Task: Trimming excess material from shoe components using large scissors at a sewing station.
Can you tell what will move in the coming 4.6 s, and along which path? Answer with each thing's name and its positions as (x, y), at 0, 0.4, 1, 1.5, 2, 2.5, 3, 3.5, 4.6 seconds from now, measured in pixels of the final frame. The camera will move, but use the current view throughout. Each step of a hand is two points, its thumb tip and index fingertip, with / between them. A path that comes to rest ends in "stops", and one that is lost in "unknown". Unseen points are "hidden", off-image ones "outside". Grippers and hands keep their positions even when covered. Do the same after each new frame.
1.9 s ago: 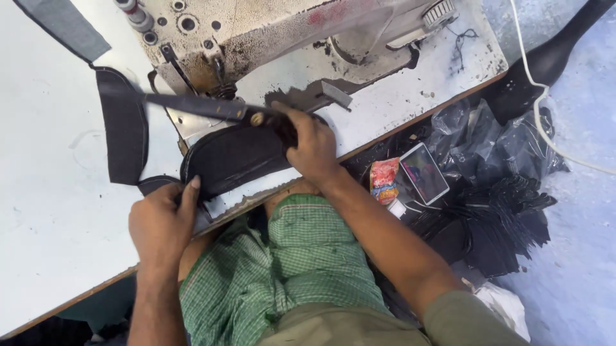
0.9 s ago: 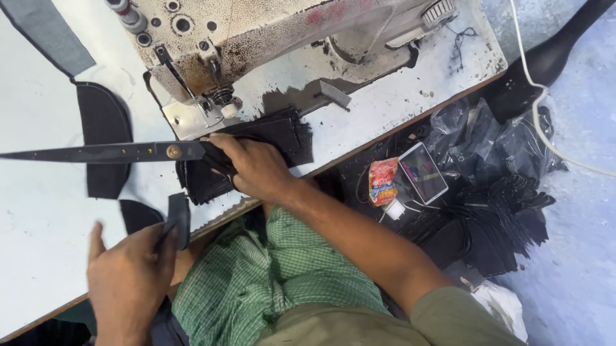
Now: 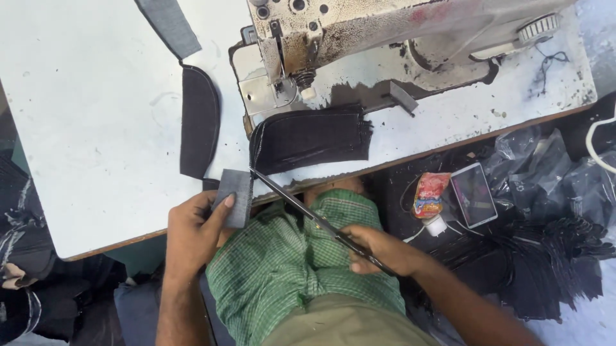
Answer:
large black scissors: (318, 220) (318, 220) (265, 191) (364, 122) (272, 137) (247, 121) (318, 218) (305, 210) (260, 167)
curved dark fabric piece: (231, 197) (228, 200) (246, 220) (304, 157) (297, 152) (298, 146) (307, 142) stops
curved dark fabric piece: (199, 121) (199, 121) (177, 131) (237, 177) (224, 152) (223, 190) (226, 192) (227, 194) (258, 199)
left hand: (232, 199)/(231, 199) (224, 207)/(225, 204) (193, 201)/(199, 190) (262, 199)/(252, 214) (258, 148)/(246, 168) (230, 198)/(225, 194) (232, 197)/(232, 191) (231, 197)/(230, 196) (265, 241)/(268, 220)
right hand: (349, 272)/(337, 243) (344, 270)/(336, 245) (307, 251)/(308, 211) (364, 159)/(384, 137) (327, 155)/(316, 124) (295, 149)/(293, 118) (354, 274)/(341, 244) (337, 257)/(320, 228) (283, 228)/(287, 195)

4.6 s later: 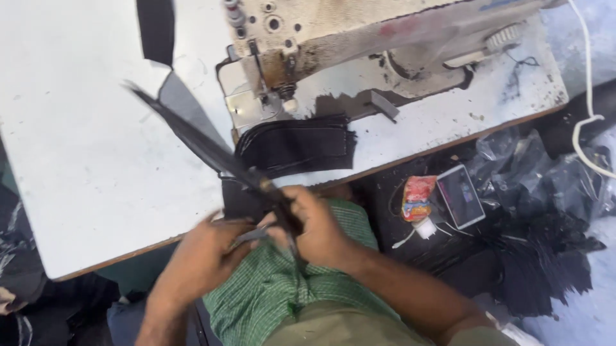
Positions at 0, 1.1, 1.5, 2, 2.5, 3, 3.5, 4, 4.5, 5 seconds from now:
large black scissors: (245, 175) (315, 117) (227, 145) (236, 125) (312, 237) (292, 205) (245, 209) (330, 107) (244, 169) (229, 145)
curved dark fabric piece: (243, 207) (287, 147) (286, 148) (278, 150) (285, 147) (285, 147) (285, 147) hidden hidden hidden
curved dark fabric piece: (194, 115) (195, 168) (202, 163) (211, 202) (212, 205) (218, 211) (231, 229) (280, 146) (282, 140) (288, 145)
curved dark fabric piece: (156, 30) (156, 30) (156, 30) (156, 30) (156, 30) (156, 30) (151, 132) (207, 166) (199, 155) (208, 202)
left hand: (254, 248)/(256, 227) (240, 156)/(230, 178) (240, 159)/(233, 179) (217, 206)/(211, 201) (217, 210)/(216, 208) (222, 230)/(220, 222) (173, 200)/(171, 193) (242, 191)/(232, 198) (238, 173)/(224, 185) (221, 218)/(214, 208)
right hand: (271, 234)/(274, 201) (338, 135)/(344, 111) (276, 154)/(273, 126) (268, 159)/(276, 122) (342, 283)/(327, 251) (314, 260)/(313, 223) (282, 257)/(279, 218) (335, 144)/(354, 122) (303, 167)/(288, 141) (290, 163)/(270, 130)

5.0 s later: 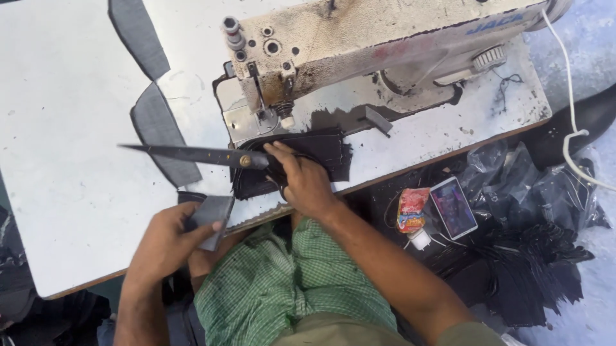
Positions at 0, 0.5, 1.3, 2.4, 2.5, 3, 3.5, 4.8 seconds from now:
large black scissors: (231, 159) (302, 227) (239, 211) (301, 128) (292, 145) (226, 146) (260, 170) (324, 149)
curved dark fabric piece: (212, 216) (204, 219) (237, 236) (289, 162) (287, 168) (282, 169) (289, 162) (289, 162)
curved dark fabric piece: (164, 135) (164, 135) (164, 135) (200, 181) (198, 179) (195, 180) (215, 230) (275, 222)
curved dark fabric piece: (140, 38) (140, 38) (140, 38) (140, 38) (140, 38) (140, 38) (140, 38) (179, 197)
left hand: (222, 231)/(215, 221) (219, 222)/(212, 212) (248, 269)/(241, 261) (243, 173)/(233, 193) (242, 172)/(234, 190) (243, 195)/(233, 206) (216, 229)/(218, 223) (232, 256)/(226, 247)
right hand: (291, 175)/(271, 144) (336, 284)/(322, 249) (269, 261)/(268, 223) (347, 159)/(342, 129) (339, 164)/(330, 134) (281, 164)/(266, 134) (288, 212)/(296, 168) (332, 206)/(346, 171)

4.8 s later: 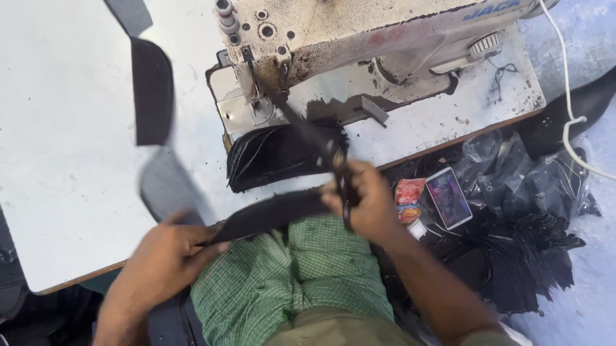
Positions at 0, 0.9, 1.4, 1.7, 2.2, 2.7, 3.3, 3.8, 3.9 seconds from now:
large black scissors: (320, 142) (220, 141) (242, 142) (302, 221) (297, 227) (291, 222) (328, 148) (284, 131) (277, 140)
curved dark fabric piece: (269, 213) (269, 162) (272, 156) (272, 156) (272, 156) (272, 156) (272, 156) hidden hidden
curved dark fabric piece: (171, 187) (177, 165) (205, 213) (207, 212) (206, 213) (209, 215) (257, 216) (277, 157) (276, 161)
curved dark fabric piece: (152, 91) (152, 91) (152, 91) (152, 91) (152, 91) (152, 91) (149, 176) (193, 157) (194, 159)
left hand: (228, 249)/(222, 241) (236, 169)/(224, 186) (205, 211)/(208, 208) (207, 212)/(210, 210) (205, 215)/(207, 212) (204, 220)/(207, 216) (215, 241)/(207, 236) (238, 168)/(229, 186) (237, 167)/(227, 186)
right hand: (328, 199)/(342, 164) (273, 159)/(262, 131) (274, 178)/(280, 141) (337, 280)/(323, 245) (329, 277)/(315, 249) (316, 268)/(310, 241) (319, 212)/(332, 174) (334, 144)/(325, 114) (319, 147)/(312, 123)

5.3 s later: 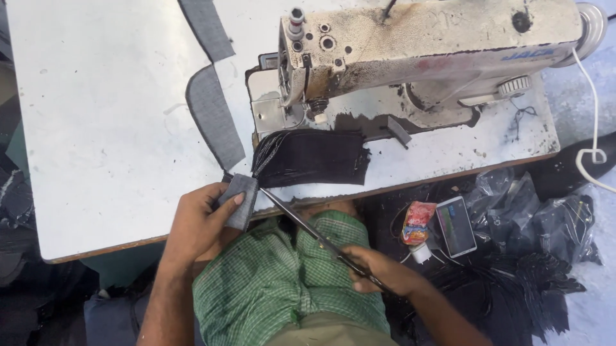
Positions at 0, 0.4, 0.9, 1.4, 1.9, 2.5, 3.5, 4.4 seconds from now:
large black scissors: (322, 240) (310, 224) (257, 193) (358, 122) (280, 162) (247, 140) (326, 243) (251, 195)
curved dark fabric piece: (238, 200) (230, 204) (248, 225) (306, 164) (299, 158) (305, 157) (310, 156) (310, 156)
curved dark fabric piece: (215, 117) (215, 117) (215, 117) (216, 171) (201, 151) (240, 198) (243, 204) (244, 210)
left hand: (242, 199)/(239, 193) (228, 210)/(228, 203) (240, 232)/(239, 223) (257, 208)/(251, 197) (257, 164)/(248, 170) (237, 208)/(230, 201) (235, 202)/(236, 199) (254, 252)/(254, 237)
right hand: (351, 291)/(336, 258) (332, 269)/(323, 240) (277, 244)/(282, 206) (357, 152)/(381, 134) (322, 153)/(324, 142) (303, 156)/(291, 132) (354, 294)/(339, 262) (274, 250)/(275, 216)

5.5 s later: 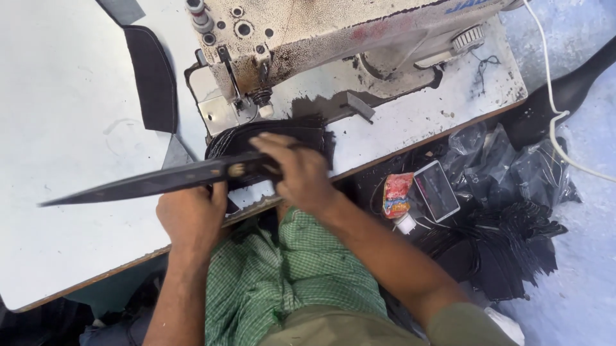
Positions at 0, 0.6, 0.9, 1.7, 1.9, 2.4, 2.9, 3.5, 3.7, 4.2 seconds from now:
large black scissors: (217, 172) (194, 143) (251, 162) (276, 213) (249, 183) (360, 100) (213, 150) (247, 168) (287, 220) (289, 224)
curved dark fabric piece: (178, 154) (195, 216) (190, 221) (197, 229) (239, 239) (265, 157) stops
curved dark fabric piece: (152, 79) (152, 79) (152, 79) (152, 79) (152, 79) (186, 173) (185, 170) (199, 211) stops
left hand: (220, 175)/(210, 192) (192, 224)/(187, 221) (191, 216)/(194, 212) (194, 236)/(198, 236) (235, 250)/(232, 245) (234, 196)/(226, 201) (226, 175)/(218, 188) (207, 214)/(202, 210) (206, 217)/(202, 214) (203, 220)/(197, 220)
right hand: (276, 160)/(261, 137) (255, 158)/(240, 128) (277, 213)/(280, 167) (308, 264)/(301, 227) (264, 245)/(266, 203) (330, 144)/(357, 120) (255, 161)/(252, 132) (276, 217)/(278, 173) (330, 276)/(313, 241) (320, 267)/(308, 240)

